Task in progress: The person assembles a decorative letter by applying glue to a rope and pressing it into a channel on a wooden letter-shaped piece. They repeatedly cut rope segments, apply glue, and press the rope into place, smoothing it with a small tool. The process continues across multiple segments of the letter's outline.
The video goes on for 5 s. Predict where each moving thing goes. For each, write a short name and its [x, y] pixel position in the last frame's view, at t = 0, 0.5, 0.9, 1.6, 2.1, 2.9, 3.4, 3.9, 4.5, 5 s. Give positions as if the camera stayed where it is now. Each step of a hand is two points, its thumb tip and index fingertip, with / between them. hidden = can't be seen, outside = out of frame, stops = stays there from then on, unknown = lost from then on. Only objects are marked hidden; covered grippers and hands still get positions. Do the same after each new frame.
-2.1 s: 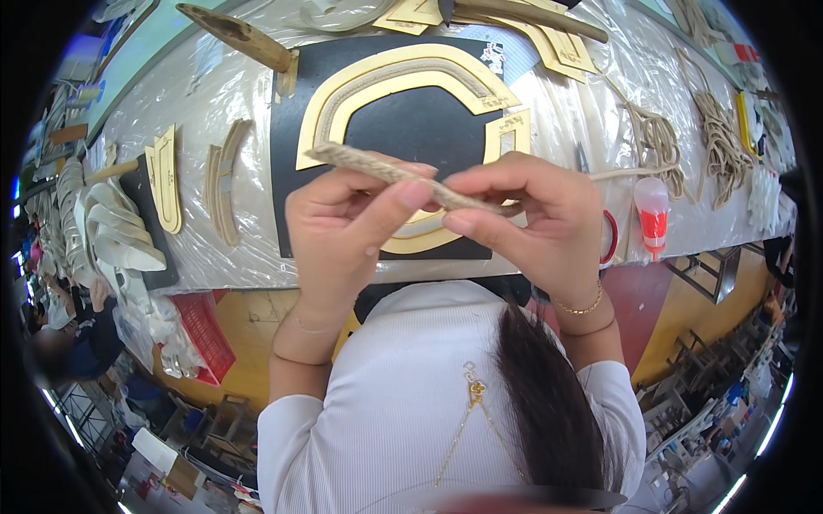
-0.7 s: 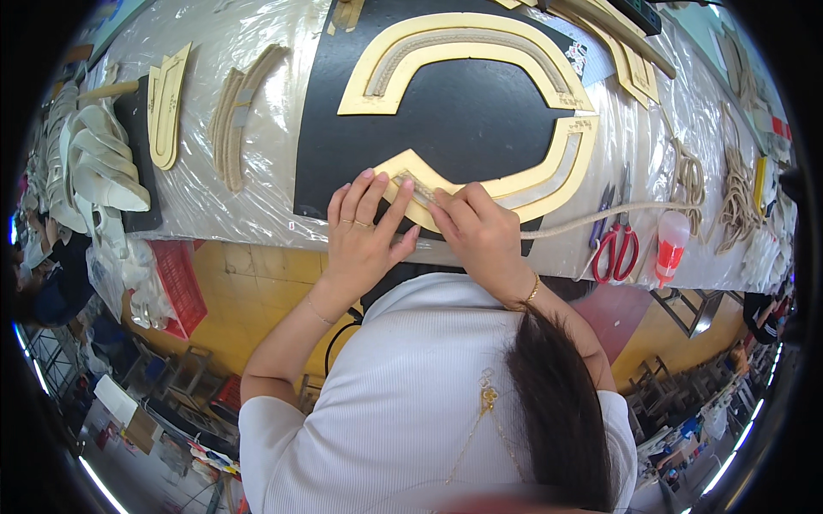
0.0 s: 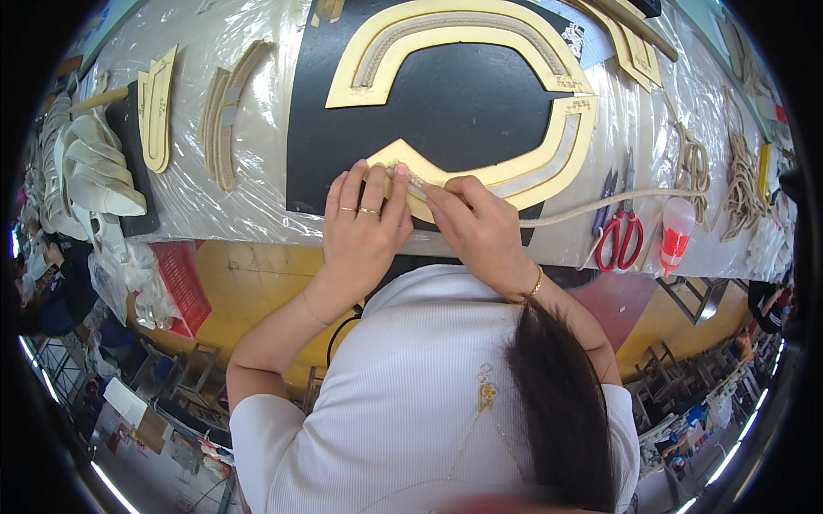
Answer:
C-shaped wooden template with channel: [508, 188] [508, 186] [493, 183] [488, 186] [462, 188] [473, 178] [474, 180] [471, 177] [450, 183] [445, 181]
long beige braided rope: [527, 224] [524, 223] [523, 216] [518, 204] [512, 192] [534, 181] [547, 174] [546, 174] [550, 170] [545, 166]
left hand: [397, 205]/[400, 168] [409, 223]/[420, 182] [413, 224]/[425, 185] [436, 242]/[450, 199] [435, 231]/[439, 187] [468, 222]/[478, 183] [468, 220]/[485, 182] [494, 224]/[506, 180] [475, 229]/[495, 191] [498, 237]/[505, 186]
right hand: [434, 205]/[429, 188] [432, 212]/[431, 193] [471, 216]/[471, 202] [474, 203]/[475, 193] [484, 200]/[485, 191] [504, 188]/[509, 177] [524, 186]/[528, 176] [521, 183]/[527, 172] [528, 183]/[537, 179] [518, 180]/[528, 169]

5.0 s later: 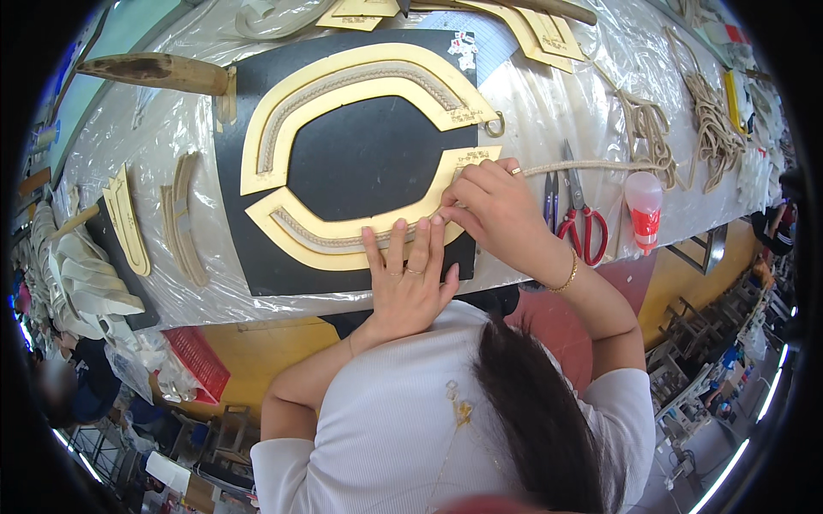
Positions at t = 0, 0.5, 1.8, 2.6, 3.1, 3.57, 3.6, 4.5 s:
C-shaped wooden template with channel: [379, 235] [378, 239] [365, 237] [385, 255] [331, 232] [320, 223] stops
long beige braided rope: [476, 190] [478, 174] [485, 127] [500, 126] [515, 160] [516, 154] [516, 154] [524, 148]
red-handled scissors: [580, 213] [580, 213] [580, 213] [601, 251] [571, 250] [557, 232] [557, 231] [539, 220]
left hand: [452, 269]/[440, 222] [453, 267]/[440, 220] [456, 223]/[454, 204] [461, 232]/[436, 183] [447, 249]/[443, 191] [447, 239]/[417, 206] [445, 239]/[415, 206] [468, 241]/[445, 168]
right hand: [447, 216]/[453, 204] [458, 193]/[463, 183] [471, 157]/[474, 119] [578, 265]/[613, 239] [554, 289]/[574, 239] [537, 274]/[566, 216] [539, 276]/[566, 217] [520, 263]/[561, 207]

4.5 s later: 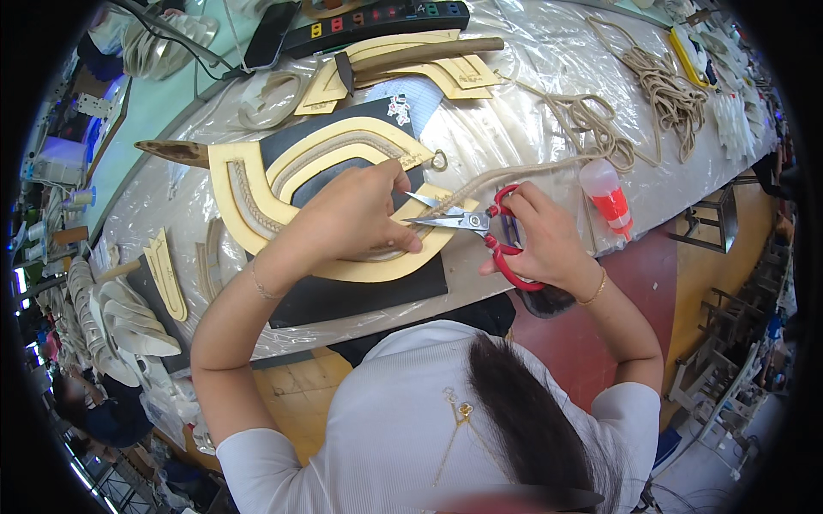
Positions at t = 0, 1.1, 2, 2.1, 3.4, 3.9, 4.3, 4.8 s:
C-shaped wooden template with channel: [312, 256] [323, 272] [351, 284] [353, 283] [342, 295] stops
long beige braided rope: [489, 177] [497, 158] [497, 158] [497, 158] [389, 257] [316, 180] [324, 191] [324, 196]
red-handled scissors: [489, 227] [508, 247] [540, 216] [534, 211] hidden [507, 235] stops
left hand: [417, 250]/[393, 201] [419, 264]/[401, 201] [418, 270]/[417, 231] [419, 267]/[417, 229] [360, 279]/[336, 245] [335, 252]/[292, 230] [332, 251]/[287, 227] [334, 241]/[284, 217]
right hand: [482, 269]/[507, 212] [490, 280]/[512, 238] [552, 224]/[563, 204] [532, 212]/[539, 188] [368, 260]/[356, 236] [279, 186]/[274, 179] [287, 193]/[281, 188] [287, 194]/[284, 187]

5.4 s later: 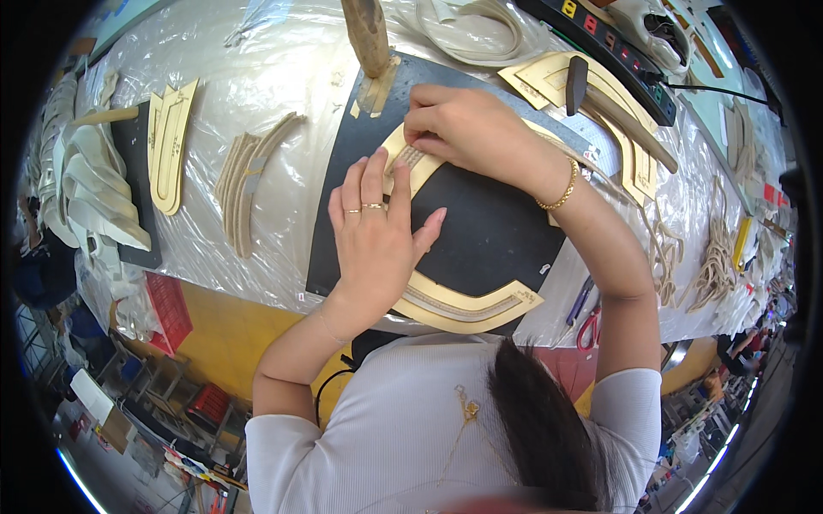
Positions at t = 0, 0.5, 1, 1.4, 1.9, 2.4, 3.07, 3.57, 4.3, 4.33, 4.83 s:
C-shaped wooden template with channel: [482, 139] [482, 139] [482, 139] [482, 139] [482, 139] [482, 139] [482, 139] [498, 130] stops
long beige braided rope: [418, 149] [438, 132] [466, 130] [487, 126] [501, 137] [533, 146] [558, 159] [569, 172] [583, 182] [582, 182] [589, 192]
left hand: [430, 212]/[400, 167] [453, 190]/[420, 137] [445, 181]/[426, 131] [457, 173]/[439, 121] [469, 172]/[462, 121] [485, 173]/[488, 122] [499, 168]/[518, 136] [502, 168]/[533, 145] [526, 167]/[550, 146] [525, 167]/[550, 146] [539, 188]/[567, 160]
right hand: [421, 143]/[422, 134] [443, 128]/[444, 118] [483, 150]/[452, 134] [493, 139]/[479, 123] [505, 154]/[481, 131] [543, 159]/[521, 141] [557, 169]/[541, 148] [562, 181]/[552, 160] [575, 189]/[565, 167] [575, 190]/[565, 166] [577, 198]/[569, 174]

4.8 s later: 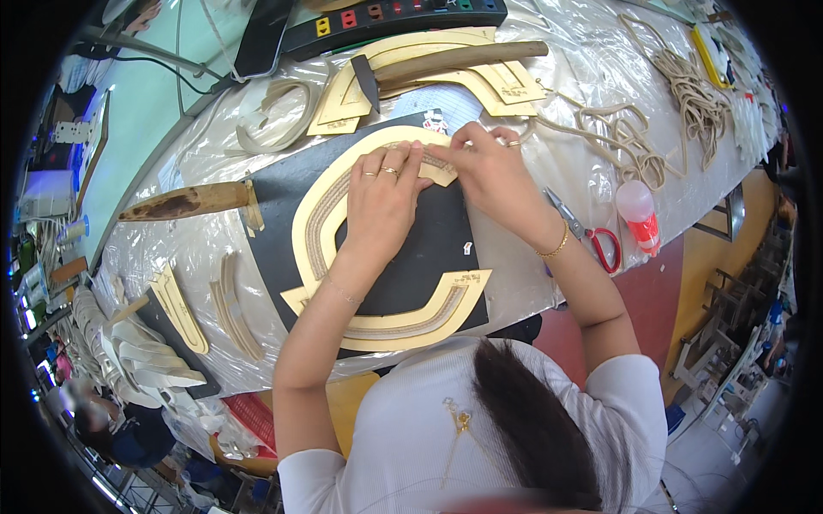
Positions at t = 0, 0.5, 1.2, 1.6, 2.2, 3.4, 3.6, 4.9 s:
C-shaped wooden template with channel: [345, 177] [345, 178] [341, 191] [353, 197] [367, 200] [379, 188] [401, 208] [435, 237]
long beige braided rope: [460, 152] [465, 158] [502, 145] [579, 135] [579, 135] [521, 111] [557, 110] [555, 118]
red-handled scissors: [588, 235] [588, 235] [586, 244] hidden hidden [609, 259] [559, 268] [538, 202]
left hand: [425, 181]/[424, 141] [414, 182]/[432, 147] [412, 174]/[399, 121] [424, 167]/[420, 107] [431, 169]/[419, 114] [456, 114]/[440, 110] [480, 135]/[461, 127] [495, 147]/[477, 141]
right hand: [460, 164]/[433, 152] [472, 173]/[451, 157] [588, 265]/[597, 235] [328, 55]/[298, 45] [303, 28]/[278, 12] [596, 265]/[619, 248] [531, 283]/[528, 240] [476, 226]/[527, 179]

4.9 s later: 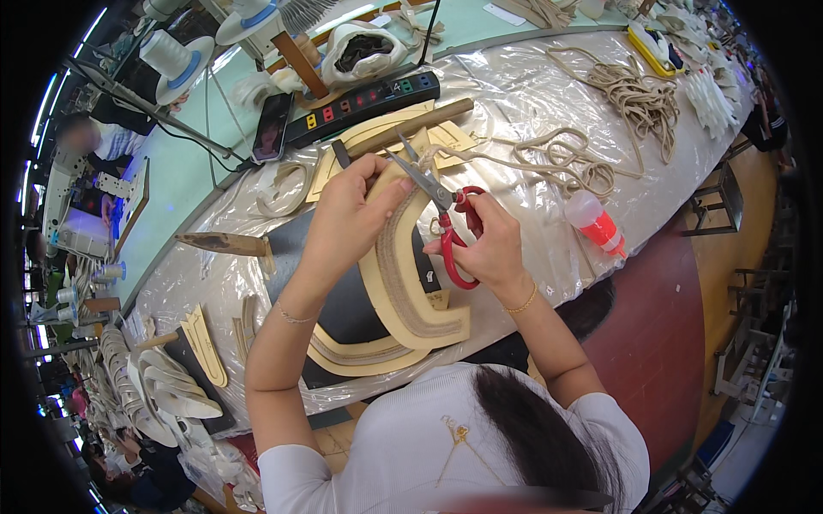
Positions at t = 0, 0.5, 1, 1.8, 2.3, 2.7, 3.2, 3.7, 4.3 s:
C-shaped wooden template with channel: [387, 257] [386, 257] [318, 249] [341, 232] stops
long beige braided rope: [450, 152] [487, 171] [487, 171] [417, 242] [365, 335] [349, 293] [374, 166] [412, 242] [265, 378]
red-handled scissors: [447, 213] [481, 227] [549, 264] [553, 280] stops
left hand: [408, 182]/[401, 183] [404, 183]/[405, 180] [368, 210]/[360, 213] [424, 287]/[403, 223] [353, 348]/[347, 330] [245, 354]/[238, 341] [119, 366]/[115, 354] [195, 342]/[190, 332] [222, 411]/[209, 400]
right hand: [421, 249]/[459, 208] [457, 256]/[490, 224] [556, 274]/[565, 256] [447, 239]/[454, 227] [425, 320]/[416, 299] [514, 197]/[504, 183] [661, 51]/[658, 39] [723, 90]/[719, 72] [354, 326]/[351, 322]

